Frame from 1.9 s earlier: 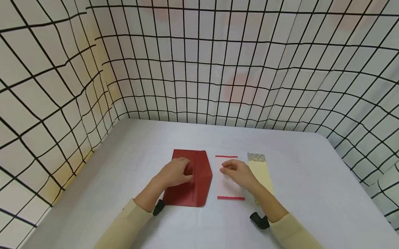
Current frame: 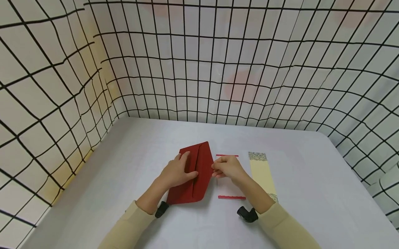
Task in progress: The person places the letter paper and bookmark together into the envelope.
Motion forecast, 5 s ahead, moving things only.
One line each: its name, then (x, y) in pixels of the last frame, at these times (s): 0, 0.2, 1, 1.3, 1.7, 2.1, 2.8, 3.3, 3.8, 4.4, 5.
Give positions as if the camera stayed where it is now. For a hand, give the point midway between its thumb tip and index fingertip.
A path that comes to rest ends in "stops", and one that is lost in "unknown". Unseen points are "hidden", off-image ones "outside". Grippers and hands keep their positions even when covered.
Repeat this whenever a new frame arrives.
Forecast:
right hand: (215, 165) (215, 165) (217, 167) (218, 167) (218, 170) (216, 167) (224, 160) (243, 162) (243, 169) (243, 174) (242, 173)

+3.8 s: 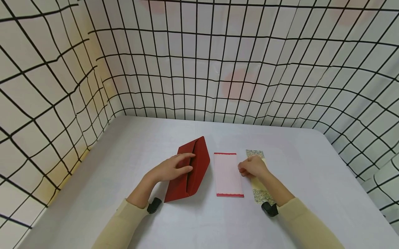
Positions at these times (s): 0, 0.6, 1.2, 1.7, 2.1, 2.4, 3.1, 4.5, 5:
white letter paper with red edges: (228, 175) (228, 175) (229, 175) (229, 173) (229, 171) (230, 164) (224, 157) (206, 163) (200, 165)
right hand: (241, 167) (241, 172) (240, 171) (240, 165) (240, 163) (243, 158) (241, 150) (221, 155) (214, 157)

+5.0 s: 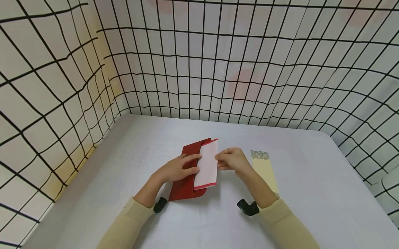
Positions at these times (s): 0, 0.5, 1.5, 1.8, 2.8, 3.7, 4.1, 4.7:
white letter paper with red edges: (207, 165) (207, 167) (202, 170) (201, 171) (200, 171) hidden hidden hidden
right hand: (219, 157) (218, 160) (209, 166) (207, 167) (203, 168) (216, 161) (233, 157) (255, 160)

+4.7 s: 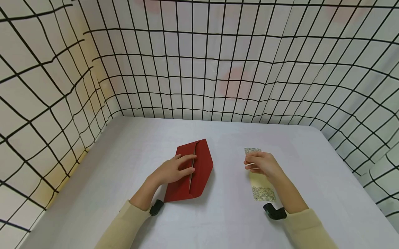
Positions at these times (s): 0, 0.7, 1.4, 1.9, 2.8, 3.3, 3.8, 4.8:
cream bookmark with patterned ends: (259, 176) (259, 176) (259, 176) (259, 174) (258, 172) (254, 171) (246, 168) (225, 165)
right hand: (248, 157) (264, 162) (267, 167) (266, 171) (264, 165) (260, 163) (255, 160) (236, 157)

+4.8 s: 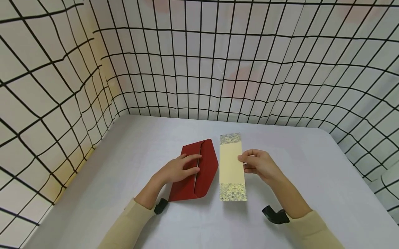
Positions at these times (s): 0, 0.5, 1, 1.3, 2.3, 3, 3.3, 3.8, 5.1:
cream bookmark with patterned ends: (232, 167) (219, 165) (214, 166) (213, 167) (207, 167) (205, 169) (203, 170) (201, 170) hidden
right hand: (242, 158) (231, 157) (225, 158) (224, 160) (219, 159) (214, 162) (212, 163) (208, 164) (201, 165)

